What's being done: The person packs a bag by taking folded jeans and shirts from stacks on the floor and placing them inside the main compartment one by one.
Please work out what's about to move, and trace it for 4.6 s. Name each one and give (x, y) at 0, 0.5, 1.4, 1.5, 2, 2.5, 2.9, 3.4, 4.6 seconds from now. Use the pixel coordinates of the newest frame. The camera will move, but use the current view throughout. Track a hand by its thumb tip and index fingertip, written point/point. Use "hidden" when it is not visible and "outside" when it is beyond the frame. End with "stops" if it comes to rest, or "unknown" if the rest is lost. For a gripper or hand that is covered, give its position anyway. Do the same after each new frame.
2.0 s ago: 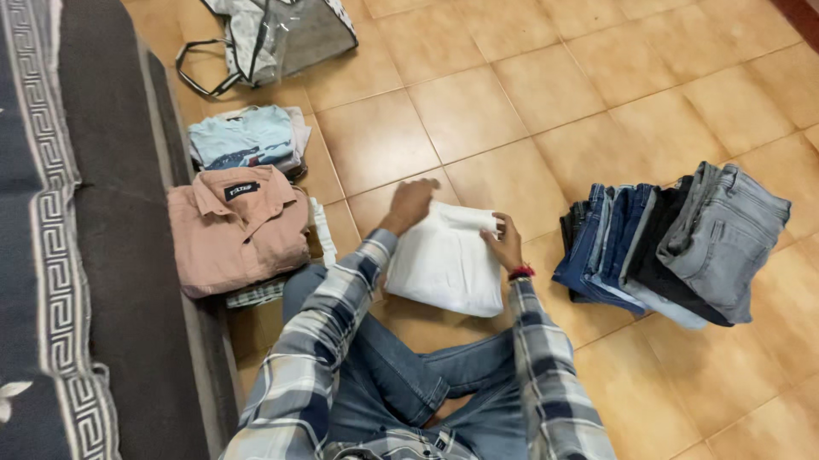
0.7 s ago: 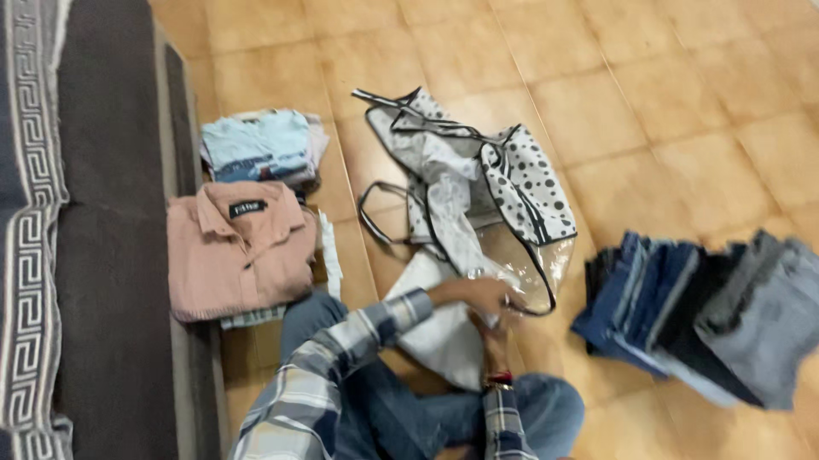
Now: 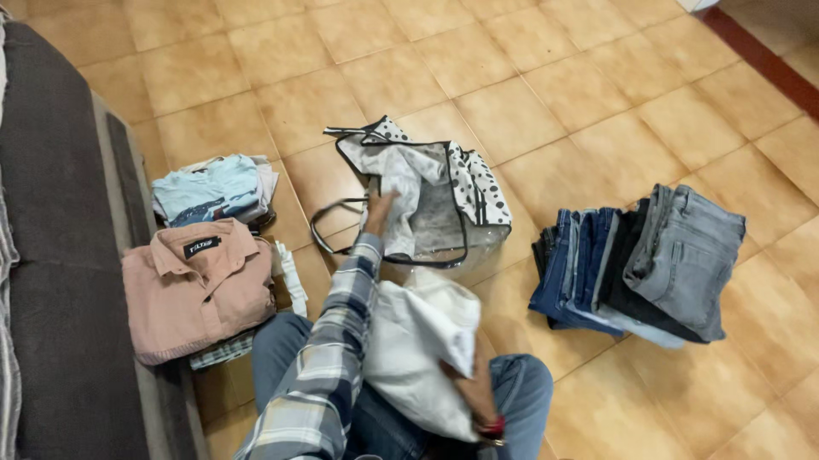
polka dot storage bag: (422, 198) (372, 249) (363, 233) (353, 237) (324, 254) (412, 266) (372, 235) (345, 204) (427, 280)
folded white garment: (420, 351) (584, 357) (391, 264) (372, 275) (349, 278) (457, 302) (391, 259) (360, 242) (422, 302)
left hand: (402, 187)/(392, 183) (317, 228)/(315, 224) (310, 224)/(311, 216) (313, 220)/(314, 209) (306, 234)/(295, 226) (342, 205)/(338, 185) (356, 196)/(356, 178) (326, 197)/(322, 177) (326, 219)/(321, 207)
right hand: (443, 363)/(463, 332) (516, 378)/(530, 346) (413, 264)/(414, 230) (391, 271)/(387, 241) (375, 276)/(381, 247) (494, 296)/(507, 280) (409, 253)/(421, 227) (371, 224)/(382, 199) (410, 259)/(442, 249)

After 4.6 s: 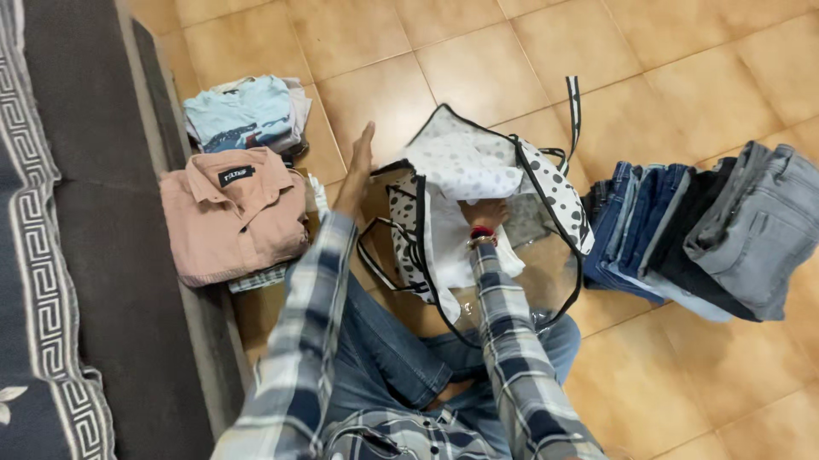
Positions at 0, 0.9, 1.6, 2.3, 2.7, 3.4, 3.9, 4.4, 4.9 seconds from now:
polka dot storage bag: (486, 224) (454, 234) (455, 245) (440, 261) (461, 255) (441, 258) (440, 274) (483, 259) (479, 251)
folded white garment: (467, 243) (481, 281) stops
gray jeans: (761, 230) (761, 230) (786, 229) (537, 248) (445, 232) (441, 257) stops
black jeans: (685, 243) (685, 243) (685, 243) (685, 243) (685, 243) (685, 243) (685, 243) (685, 243) (764, 243)
left hand: (382, 148)/(376, 135) (357, 108)/(359, 80) (392, 92)/(391, 76) (441, 109)/(413, 100) (467, 140)/(428, 134) (359, 66)/(326, 96) (416, 126)/(425, 106) (398, 63)/(390, 53) (336, 104)/(307, 58)
right hand: (457, 198)/(492, 191) (575, 255)/(574, 246) (806, 254)/(795, 244) (548, 301)/(569, 274) (440, 265)/(437, 261) (428, 314)/(437, 309) (485, 277)/(512, 244) (642, 279)/(636, 274) (762, 266)/(747, 258)

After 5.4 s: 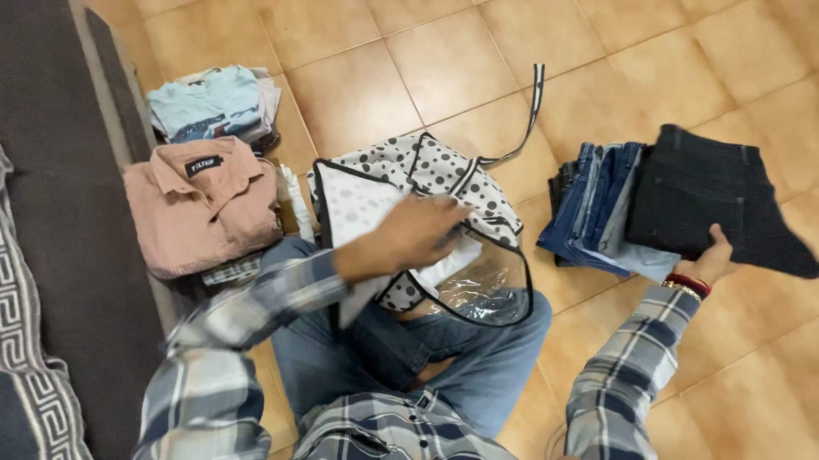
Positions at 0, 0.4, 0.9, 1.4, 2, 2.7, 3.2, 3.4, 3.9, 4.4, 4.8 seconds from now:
polka dot storage bag: (422, 230) (411, 233) (394, 226) (410, 211) (411, 215) (430, 196) (425, 185) (428, 184) (415, 194) (422, 191) (426, 188)
black jeans: (706, 202) (709, 216) (447, 235) (405, 221) (438, 202) (442, 184) (433, 171) (431, 162) (432, 157) (446, 155) (446, 155)
pale blue jeans: (630, 236) (630, 236) (630, 236) (630, 236) (630, 236) (630, 236) (630, 236) (630, 236) (630, 236) (715, 197) (724, 206)
left hand: (433, 230)/(434, 203) (381, 218)/(367, 203) (408, 129)/(434, 111) (419, 129)/(442, 107) (423, 148)/(461, 120) (446, 101)/(476, 72) (414, 97)/(450, 68) (409, 99)/(443, 74) (404, 115)/(432, 96) (410, 126)/(440, 105) (402, 117)/(435, 88)
right hand: (723, 220)/(746, 219) (720, 249)/(795, 235) (484, 260)/(504, 236) (444, 231)/(461, 213) (458, 208)/(478, 204) (487, 196)/(504, 174) (455, 177)/(490, 158) (457, 166)/(480, 141) (410, 187)/(424, 164) (676, 246)/(666, 254) (690, 228)/(671, 233)

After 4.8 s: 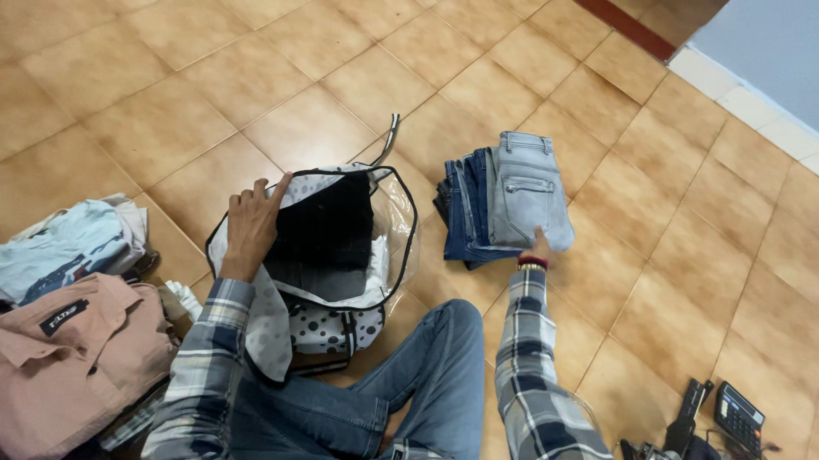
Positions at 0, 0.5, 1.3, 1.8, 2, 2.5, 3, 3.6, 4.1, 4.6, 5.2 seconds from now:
polka dot storage bag: (317, 262) (318, 266) (316, 295) (300, 256) (289, 253) (296, 255) (292, 249) (309, 256) (255, 243) (290, 252) (310, 254)
pale blue jeans: (529, 192) (535, 191) (330, 207) (291, 216) (274, 211) (264, 209) (264, 211) (258, 223) (274, 199) (271, 223) (262, 271)
left hand: (266, 207)/(286, 173) (280, 193)/(258, 196) (262, 159)/(257, 164) (250, 147)/(241, 147) (254, 154)/(246, 153) (316, 212)/(313, 188) (331, 232)/(323, 205) (204, 245)/(198, 247) (150, 148)/(151, 133) (122, 224)/(65, 232) (334, 249)/(289, 230)
right hand: (545, 208)/(536, 216) (545, 205)/(554, 212) (398, 223)/(397, 216) (334, 233)/(358, 213) (316, 226)/(341, 195) (364, 196)/(374, 173) (362, 108)/(371, 123) (284, 275)/(252, 244) (281, 271)/(264, 245) (335, 258)/(336, 236) (365, 331)/(357, 318)

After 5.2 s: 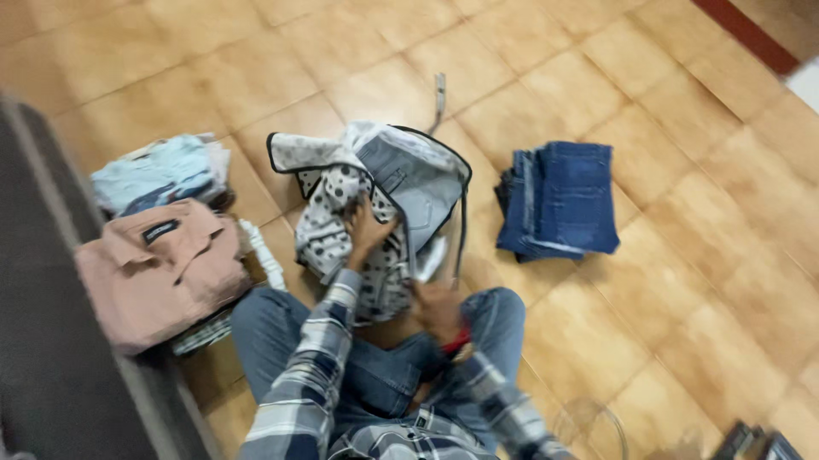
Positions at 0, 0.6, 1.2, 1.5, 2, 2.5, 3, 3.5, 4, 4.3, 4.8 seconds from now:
polka dot storage bag: (377, 217) (396, 231) (391, 223) (388, 223) (373, 219) (365, 219) (369, 206) (375, 217) (390, 234) (390, 234) (398, 248)
dark blue jeans: (576, 195) (576, 195) (592, 202) (610, 208) (422, 237) (342, 224) (332, 223) (336, 239) (356, 244) stops
acid-wash blue jeans: (529, 202) (529, 202) (529, 202) (529, 202) (529, 202) (529, 202) (529, 202) (529, 202) (529, 202) (529, 202) (570, 210)
left hand: (400, 217)/(361, 192) (376, 267)/(372, 250) (287, 211)/(285, 208) (307, 209)/(298, 204) (295, 183)/(291, 181) (282, 196)/(277, 190) (293, 241)/(294, 236) (294, 250)/(296, 252) (364, 289)/(343, 262) (419, 343)/(429, 310) (411, 348)/(412, 342)
right hand: (418, 299)/(413, 285) (555, 252)/(560, 254) (608, 214)/(601, 207) (621, 223)/(617, 208) (457, 235)/(454, 221) (346, 258)/(340, 263) (306, 239)/(303, 206) (341, 257)/(350, 212) (442, 246)/(444, 239) (564, 250)/(554, 253) (589, 225)/(582, 223)

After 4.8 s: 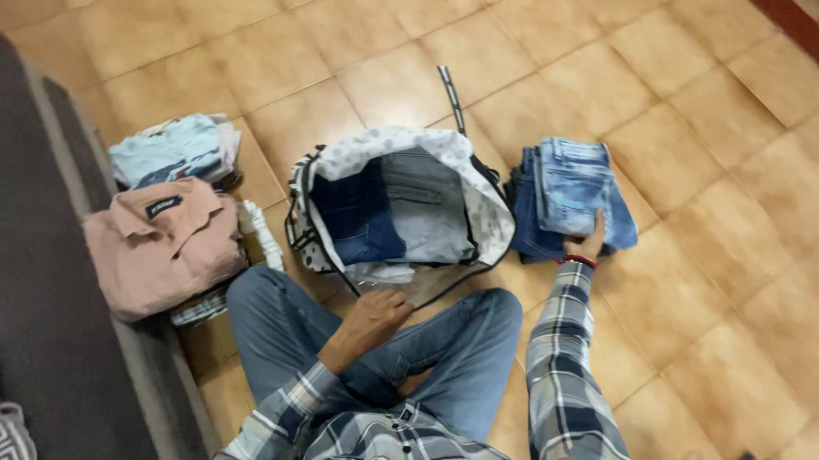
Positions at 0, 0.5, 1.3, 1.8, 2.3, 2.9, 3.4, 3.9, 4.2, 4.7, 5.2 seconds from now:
polka dot storage bag: (397, 215) (401, 201) (390, 175) (383, 181) (383, 177) (392, 201) (392, 201) (392, 201) (386, 193) (392, 190) (389, 199)
acid-wash blue jeans: (578, 189) (592, 172) (366, 173) (341, 187) (345, 182) (349, 191) stops
blue jeans with black patch: (530, 211) (530, 211) (530, 211) (530, 211) (530, 211) (530, 211) (562, 205) (588, 176) (511, 135) (427, 171) (428, 191)
left hand: (405, 315)/(406, 309) (338, 205)/(326, 188) (308, 203)/(303, 155) (303, 200)/(301, 153) (306, 206)/(300, 157) (401, 243)/(417, 221) (402, 260)/(408, 258) (439, 173)/(430, 177) (418, 98)/(438, 118) (397, 121)/(405, 132) (445, 225)/(432, 186)
right hand: (597, 205)/(591, 203) (614, 205)/(609, 187) (387, 200)/(382, 196) (355, 239)/(357, 252) (327, 202)/(322, 166) (563, 236)/(560, 238) (559, 218)/(557, 217) (611, 200)/(606, 183) (548, 195)/(545, 183) (445, 230)/(450, 217) (479, 248)/(496, 229)

